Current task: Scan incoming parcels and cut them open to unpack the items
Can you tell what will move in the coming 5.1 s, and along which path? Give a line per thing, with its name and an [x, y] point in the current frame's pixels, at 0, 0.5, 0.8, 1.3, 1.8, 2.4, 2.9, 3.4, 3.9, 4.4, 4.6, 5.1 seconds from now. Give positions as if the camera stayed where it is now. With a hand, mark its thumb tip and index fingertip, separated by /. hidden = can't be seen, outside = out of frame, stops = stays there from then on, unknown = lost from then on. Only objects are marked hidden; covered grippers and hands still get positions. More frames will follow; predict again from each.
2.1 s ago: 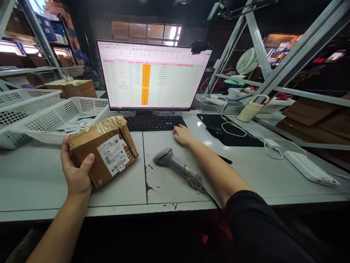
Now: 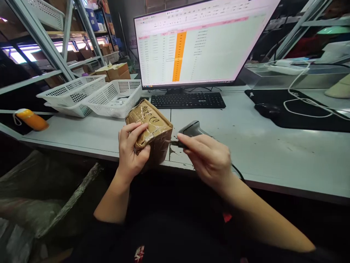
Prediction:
taped brown cardboard parcel: [150, 131] [152, 132] [151, 133] [132, 130] [146, 129] [146, 126] [149, 125] [153, 128] [155, 125] [158, 128] stops
black utility knife: [182, 145] [173, 145] [172, 144] [172, 145] [173, 137] [166, 145] [167, 142] [192, 130] [169, 139] [178, 133] [178, 140] [180, 134]
left hand: [150, 144]/[148, 125] [148, 140]/[147, 120] [147, 140]/[147, 121] [98, 121]/[102, 106] [130, 114]/[126, 102] [146, 138]/[148, 126] [146, 138]/[153, 128] [144, 138]/[150, 128] [151, 136]/[151, 137] [151, 137]/[151, 138] stops
right hand: [184, 147]/[174, 133] [180, 149]/[161, 142] [177, 149]/[160, 142] [172, 138]/[166, 138] [171, 127]/[169, 128] [168, 147]/[160, 142] [170, 144]/[161, 139] [194, 133]/[186, 126] [177, 140]/[165, 136] [181, 138]/[169, 131] [184, 141]/[171, 135] [186, 138]/[174, 132]

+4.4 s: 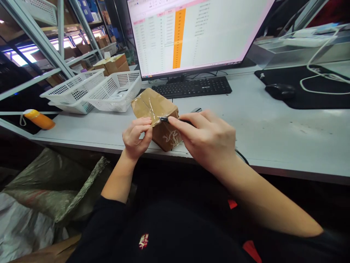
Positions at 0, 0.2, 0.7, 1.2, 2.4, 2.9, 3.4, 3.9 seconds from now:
taped brown cardboard parcel: [156, 118] [158, 118] [159, 118] [160, 119] [155, 126] [162, 127] stops
black utility knife: [176, 121] [176, 128] [178, 121] [207, 118] [165, 87] [188, 144] [183, 139] [180, 138]
left hand: [150, 127]/[150, 128] [150, 125]/[151, 127] [152, 127]/[153, 128] [155, 130]/[156, 130] [153, 139]/[149, 124] [155, 139]/[160, 123] [158, 134]/[162, 123] [159, 134]/[162, 123]
right hand: [180, 126]/[168, 120] [183, 129]/[170, 123] [185, 125]/[172, 120] [203, 124]/[194, 116] [162, 86]/[159, 91] [186, 147]/[175, 143] [182, 142]/[170, 137] [181, 141]/[169, 136]

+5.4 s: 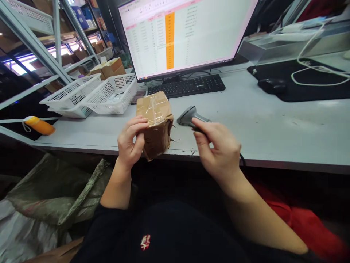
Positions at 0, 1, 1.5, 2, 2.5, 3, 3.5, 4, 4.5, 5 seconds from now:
taped brown cardboard parcel: [155, 124] [157, 119] [159, 122] [160, 125] [157, 119] [152, 123] [149, 121] [149, 124] [152, 118] [149, 120]
black utility knife: [197, 129] [188, 119] [158, 118] [239, 92] [233, 109] stops
light blue product box: hidden hidden hidden hidden hidden hidden [150, 110] [150, 110] [150, 110] [149, 120]
left hand: [143, 132]/[150, 126] [153, 141]/[146, 138] [158, 146]/[149, 144] [157, 147]/[148, 142] [142, 112]/[139, 110] [153, 111]/[154, 109] [148, 101]/[152, 93] [147, 104]/[155, 101] [151, 106]/[154, 110] [126, 146]/[127, 138]
right hand: [194, 132]/[186, 120] [170, 126]/[159, 122] [151, 137]/[148, 137] [201, 100]/[199, 102] [195, 103]/[191, 96] [168, 118]/[158, 115] [167, 124]/[157, 121] [166, 131]/[157, 116] [174, 120]/[164, 118] [169, 116]/[156, 94]

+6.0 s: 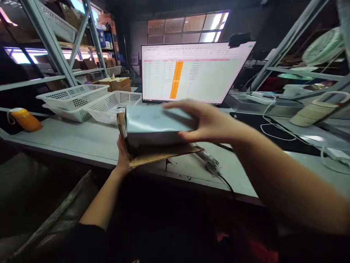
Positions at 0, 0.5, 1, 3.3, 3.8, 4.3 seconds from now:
light blue product box: [161, 126] [168, 128] [153, 146] [153, 146] [153, 146] [155, 143]
right hand: [179, 133]/[162, 111] [181, 130]/[172, 129] [188, 145]/[192, 130] unknown

